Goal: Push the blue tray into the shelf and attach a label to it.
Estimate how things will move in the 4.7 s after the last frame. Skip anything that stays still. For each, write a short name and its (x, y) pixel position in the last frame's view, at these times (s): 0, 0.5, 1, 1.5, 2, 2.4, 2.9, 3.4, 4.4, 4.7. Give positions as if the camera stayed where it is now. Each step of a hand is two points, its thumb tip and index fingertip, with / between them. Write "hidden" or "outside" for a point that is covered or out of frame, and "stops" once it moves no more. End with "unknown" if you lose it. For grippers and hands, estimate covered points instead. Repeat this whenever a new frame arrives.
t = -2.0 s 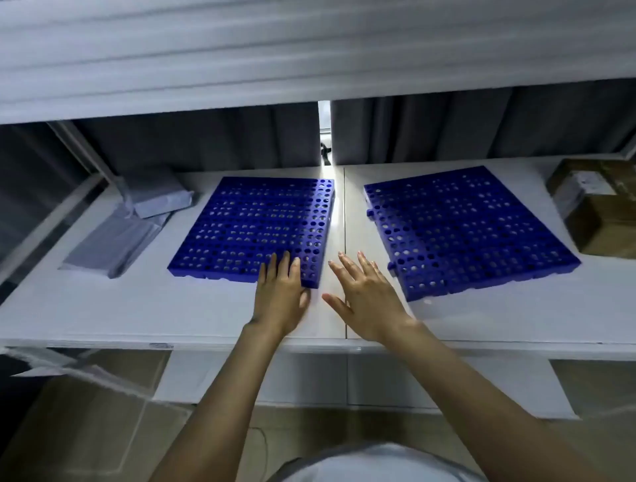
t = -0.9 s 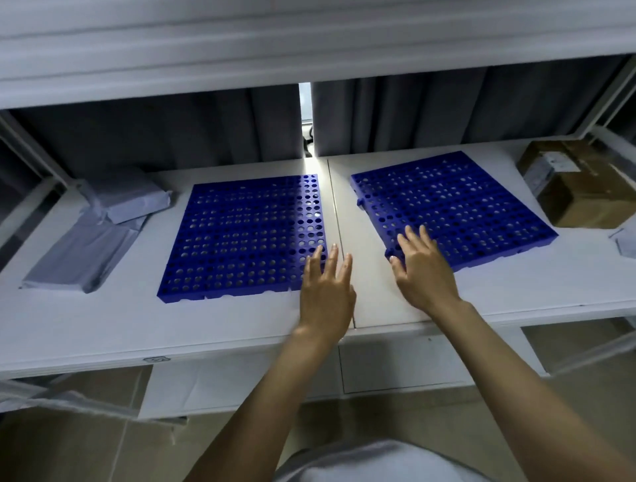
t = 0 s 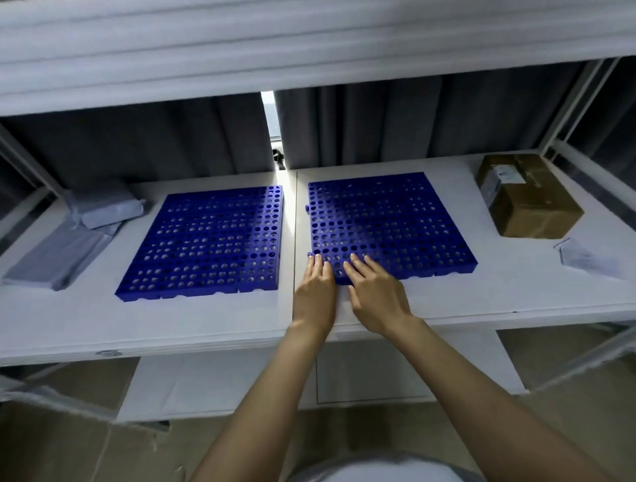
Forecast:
white paper label: (581, 255) (581, 255) (581, 255) (575, 256) (558, 260) (486, 253) (330, 252) (211, 269) stops
left hand: (320, 273)/(321, 247) (348, 289)/(347, 256) (368, 283)/(365, 249) (486, 292)/(486, 267) (488, 295)/(490, 271) (503, 253)/(506, 268) (320, 253)/(330, 255) (183, 272)/(184, 277) (179, 278)/(189, 268) (189, 281)/(189, 270)
right hand: (348, 282)/(347, 254) (369, 278)/(366, 249) (414, 280)/(410, 252) (559, 269)/(575, 269) (576, 279)/(574, 279) (507, 255)/(513, 247) (343, 253)/(350, 234) (216, 261)/(222, 265) (203, 268)/(216, 263) (201, 275)/(218, 261)

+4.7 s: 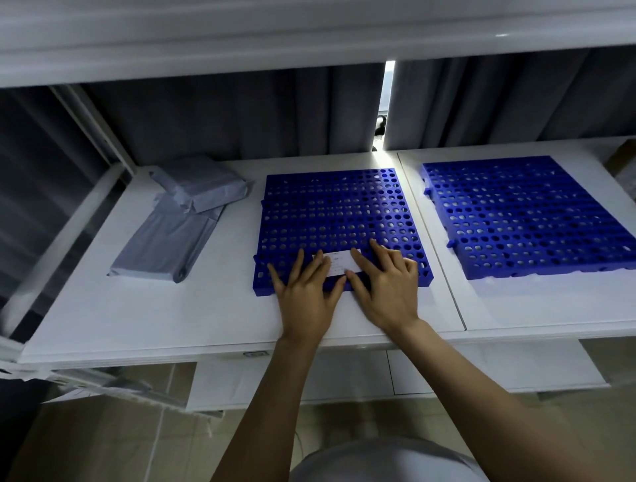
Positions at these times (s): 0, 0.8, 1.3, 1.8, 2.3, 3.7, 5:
white paper label: outside outside outside outside outside (552, 245) (561, 259)
left hand: (341, 275)/(326, 262) (345, 281)/(325, 264) (384, 287)/(365, 258) (564, 279)/(579, 249) outside (552, 242)/(540, 234) (582, 273)/(540, 249)
right hand: (351, 269)/(357, 253) (354, 273)/(362, 253) (389, 284)/(399, 245) (595, 253)/(599, 230) outside (579, 239)/(577, 221) (579, 268)/(571, 251)

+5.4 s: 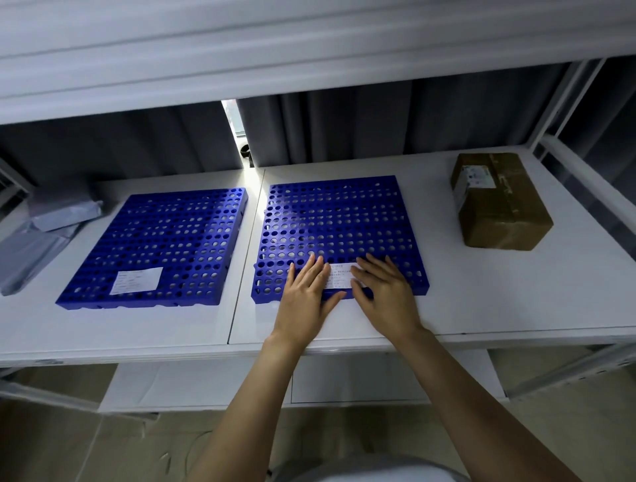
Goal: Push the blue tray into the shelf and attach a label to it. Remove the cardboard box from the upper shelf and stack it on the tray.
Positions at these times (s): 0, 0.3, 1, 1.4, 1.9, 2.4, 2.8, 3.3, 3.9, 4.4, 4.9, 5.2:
long cardboard box with red tape: hidden hidden hidden hidden outside hidden hidden hidden outside (359, 428) (349, 312) (396, 250)
left hand: (342, 290)/(326, 261) (343, 291)/(326, 255) (507, 199)/(560, 85) unknown
right hand: (355, 283)/(356, 271) (355, 285)/(358, 263) (625, 185)/(539, 119) unknown

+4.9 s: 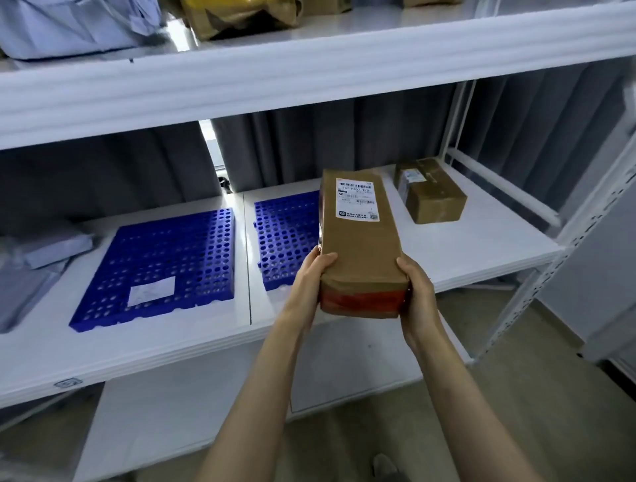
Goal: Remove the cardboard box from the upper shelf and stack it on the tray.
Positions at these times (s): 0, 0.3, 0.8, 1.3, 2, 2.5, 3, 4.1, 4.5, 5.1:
long cardboard box with red tape: (360, 244) (375, 215) (359, 205) (357, 207) (357, 204) stops
small cardboard box marked 5-1: (429, 191) (429, 191) (429, 191) (429, 191) (429, 191) (432, 181) (429, 183) (332, 208) (251, 259) (239, 261)
left hand: (336, 256)/(343, 245) (361, 224)/(355, 212) (345, 211)/(339, 214) (347, 214)/(336, 214) (362, 203)/(338, 190) (411, 197)/(390, 184) (402, 196)/(384, 189) (269, 203)/(238, 197) (177, 261)/(169, 257) (174, 270)/(162, 262)
right hand: (395, 256)/(386, 251) (410, 219)/(396, 217) (389, 199)/(382, 201) (388, 208)/(387, 201) (396, 206)/(389, 205) (419, 198)/(452, 182) (413, 197)/(460, 182) (369, 235)/(394, 184) (304, 230)/(319, 237) (300, 232)/(289, 243)

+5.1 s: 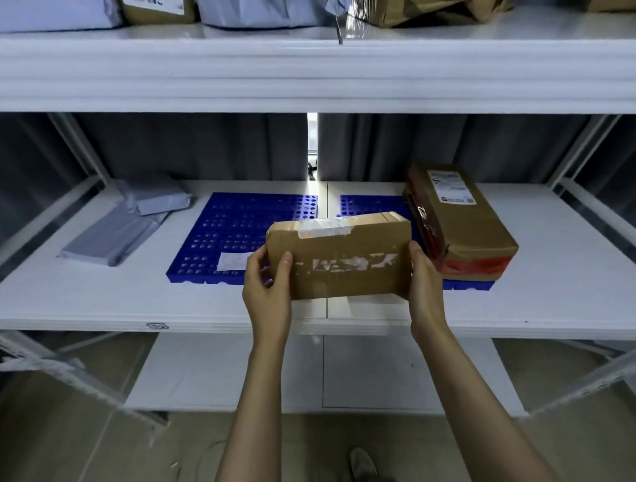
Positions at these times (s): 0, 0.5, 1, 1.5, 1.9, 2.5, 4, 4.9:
long cardboard box with red tape: (459, 221) (459, 221) (459, 221) (459, 221) (459, 221) (471, 200) (470, 201) (479, 228)
small cardboard box marked 5-1: (339, 256) (345, 235) (352, 226) (349, 216) (365, 202) (370, 203) (374, 194) (376, 200)
left hand: (284, 252)/(272, 241) (293, 241)/(279, 232) (305, 231)/(295, 224) (308, 214)/(294, 215) (330, 203)/(316, 205) (342, 203)/(330, 210) (375, 220)/(360, 196) (376, 202)/(374, 154)
right hand: (414, 242)/(400, 251) (403, 233)/(397, 226) (396, 239)/(403, 210) (388, 237)/(398, 211) (394, 222)/(412, 197) (420, 206)/(426, 188) (417, 219)/(414, 205) (394, 197)/(393, 169)

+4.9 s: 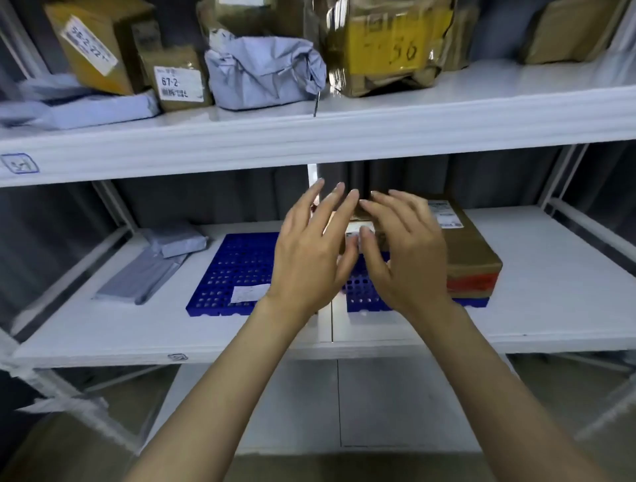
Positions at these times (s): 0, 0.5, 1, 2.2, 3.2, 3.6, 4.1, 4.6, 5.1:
crumpled cardboard box with yellow tape: (388, 45) (388, 45) (393, 38) (401, 23) (366, 90) (292, 210) (297, 289) (328, 294) (341, 290)
left hand: (354, 228)/(349, 191) (359, 99)/(340, 47) outside/(346, 6) outside/(356, 16) (328, 157)/(299, 132) (277, 285)/(259, 249) (272, 322)/(260, 305) (299, 314)/(294, 303) (316, 302)/(300, 305)
right hand: (366, 223)/(366, 201) (397, 78)/(402, 51) outside outside (469, 133)/(454, 80) (384, 270)/(371, 203) (362, 329)/(345, 274) (371, 314)/(365, 284) (383, 299)/(379, 293)

